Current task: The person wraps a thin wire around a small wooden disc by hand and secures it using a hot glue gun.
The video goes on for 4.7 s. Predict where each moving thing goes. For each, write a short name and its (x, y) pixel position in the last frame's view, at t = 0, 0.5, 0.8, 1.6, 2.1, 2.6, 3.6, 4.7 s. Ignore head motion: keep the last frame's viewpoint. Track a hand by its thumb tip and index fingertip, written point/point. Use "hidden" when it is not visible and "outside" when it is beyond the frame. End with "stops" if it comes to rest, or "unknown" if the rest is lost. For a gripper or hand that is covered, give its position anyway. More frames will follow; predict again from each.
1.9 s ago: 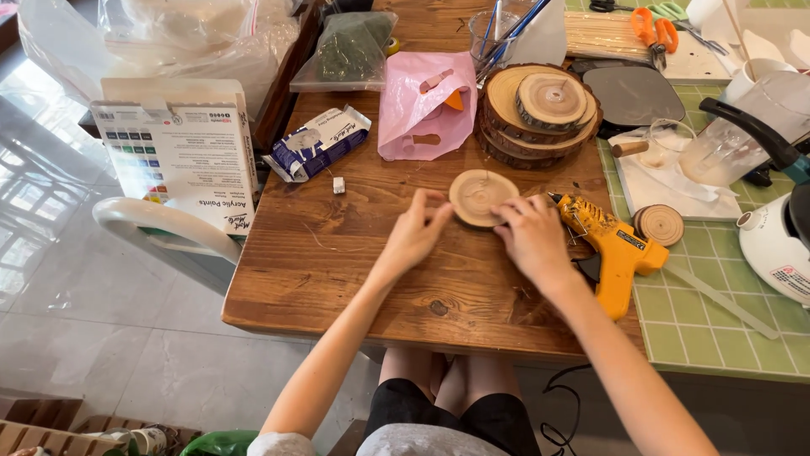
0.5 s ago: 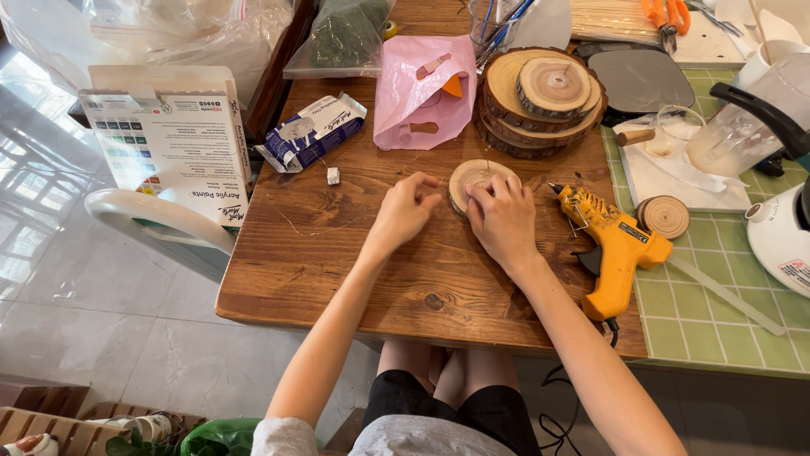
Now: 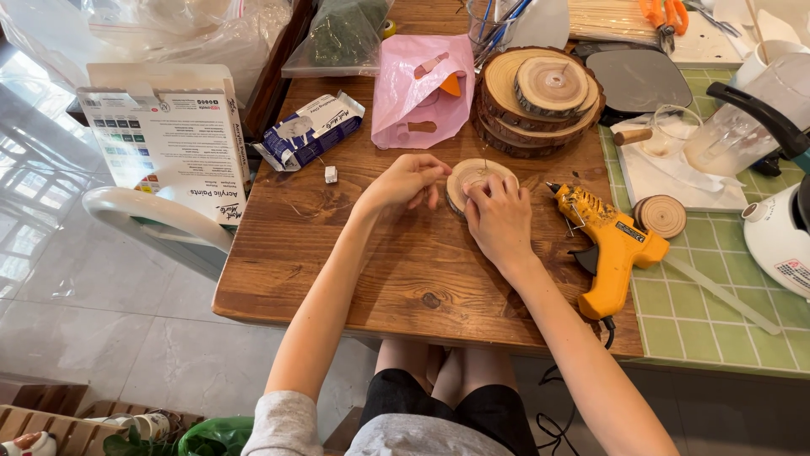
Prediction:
left hand: (441, 168)/(449, 173) (452, 159)/(464, 159) (458, 157)/(466, 156) (459, 162)/(466, 156) (462, 148)/(465, 149) (469, 155)/(474, 141) (460, 172)/(459, 142) (459, 172)/(455, 166)

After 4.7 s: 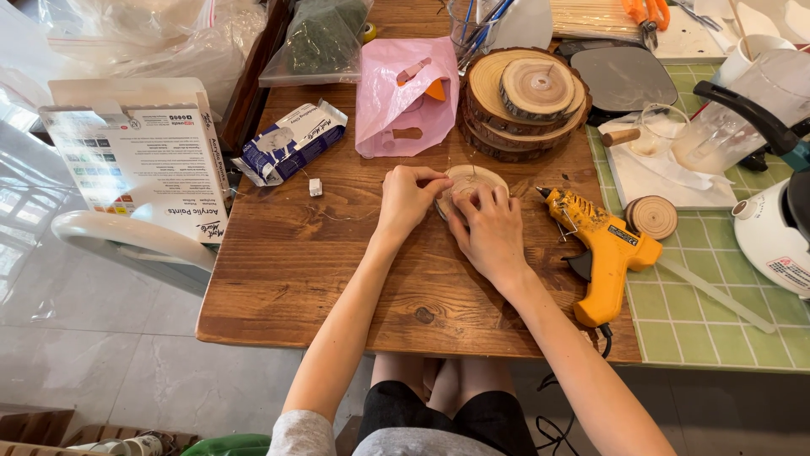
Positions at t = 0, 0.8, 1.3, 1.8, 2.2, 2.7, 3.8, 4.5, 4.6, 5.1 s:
small wooden disc with upright stem: (472, 195) (472, 195) (472, 195) (472, 195) (472, 195) (472, 195) (460, 194) (464, 206) stops
left hand: (447, 180)/(443, 174) (460, 180)/(456, 182) (454, 186)/(449, 176) (373, 150)/(363, 118) (439, 177)/(433, 163) (445, 180)/(444, 174) (442, 180)/(441, 176) (444, 186)/(442, 181) stops
right hand: (450, 217)/(457, 198) (449, 230)/(457, 196) (453, 234)/(454, 201) (445, 202)/(450, 186) (438, 210)/(447, 186) (442, 212)/(449, 182) (467, 183)/(462, 181) (496, 202)/(496, 191) (498, 208)/(499, 197) (458, 170)/(457, 150)

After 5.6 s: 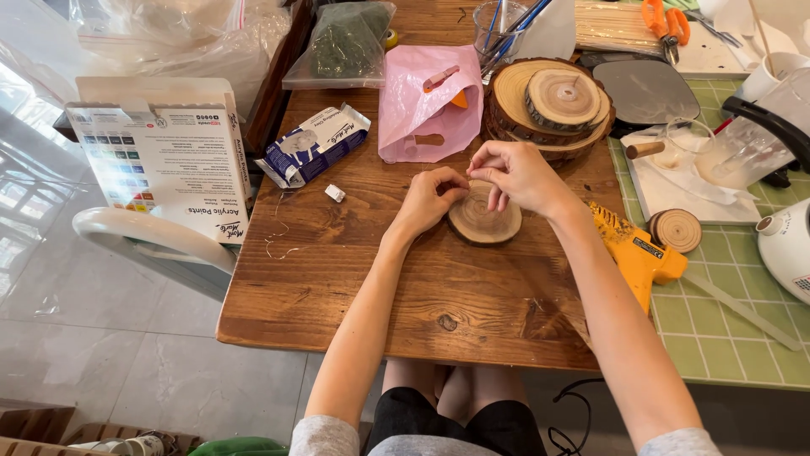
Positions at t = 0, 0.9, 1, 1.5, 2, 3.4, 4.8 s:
left hand: (465, 190)/(467, 185) (464, 193)/(465, 185) (464, 193)/(466, 186) (464, 193)/(464, 184) (464, 191)/(463, 184) (447, 209)/(454, 195) (448, 199)/(463, 191)

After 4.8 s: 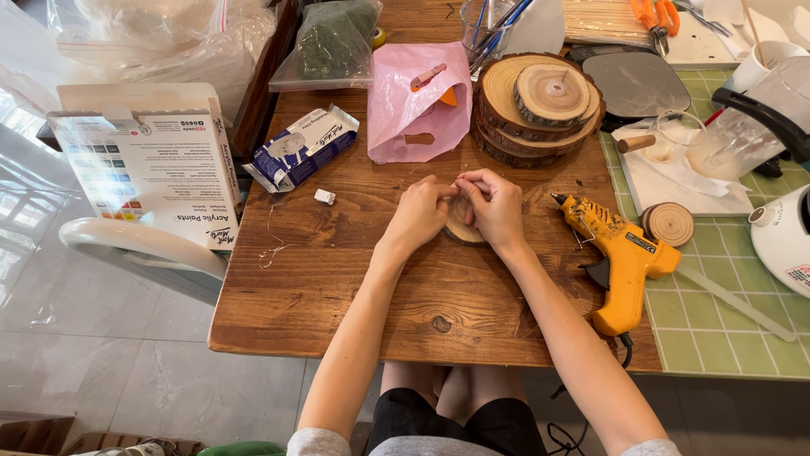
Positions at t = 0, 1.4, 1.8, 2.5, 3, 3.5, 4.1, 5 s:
left hand: (440, 198)/(455, 190) (439, 198)/(436, 197) (443, 191)/(439, 192) (439, 177)/(438, 178) (444, 183)/(446, 176) (465, 178)/(463, 164) (457, 180)/(457, 165) (450, 165)/(454, 165)

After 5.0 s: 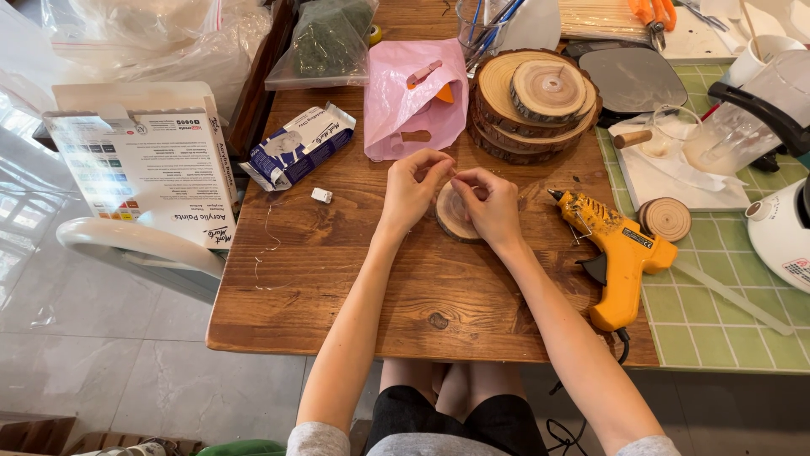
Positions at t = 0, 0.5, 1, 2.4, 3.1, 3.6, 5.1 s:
left hand: (447, 161)/(451, 161) (452, 177)/(451, 174) (452, 185)/(450, 180) (451, 174)/(456, 168) (445, 175)/(450, 170) (447, 173)/(451, 168) (445, 181)/(450, 174)

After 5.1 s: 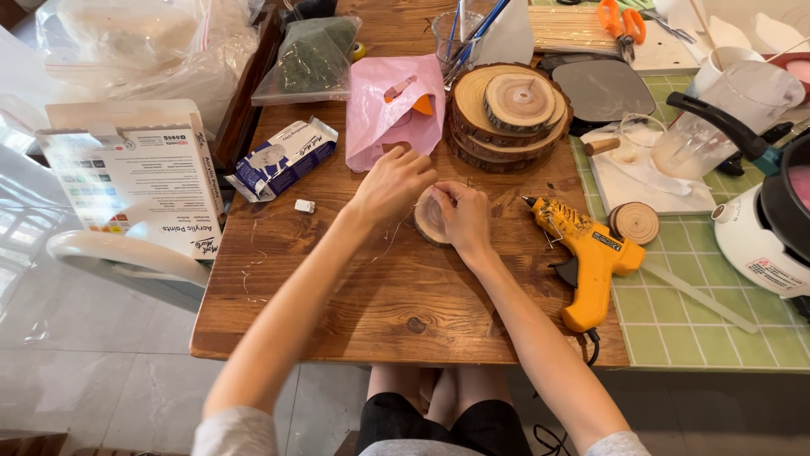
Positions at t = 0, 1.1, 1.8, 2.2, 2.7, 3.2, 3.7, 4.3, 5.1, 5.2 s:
left hand: (422, 185)/(427, 179) (432, 186)/(432, 181) (424, 172)/(418, 176) (430, 183)/(438, 178) (431, 183)/(428, 182) (433, 179)/(425, 172) (430, 181)/(445, 174) (429, 181)/(431, 177) stops

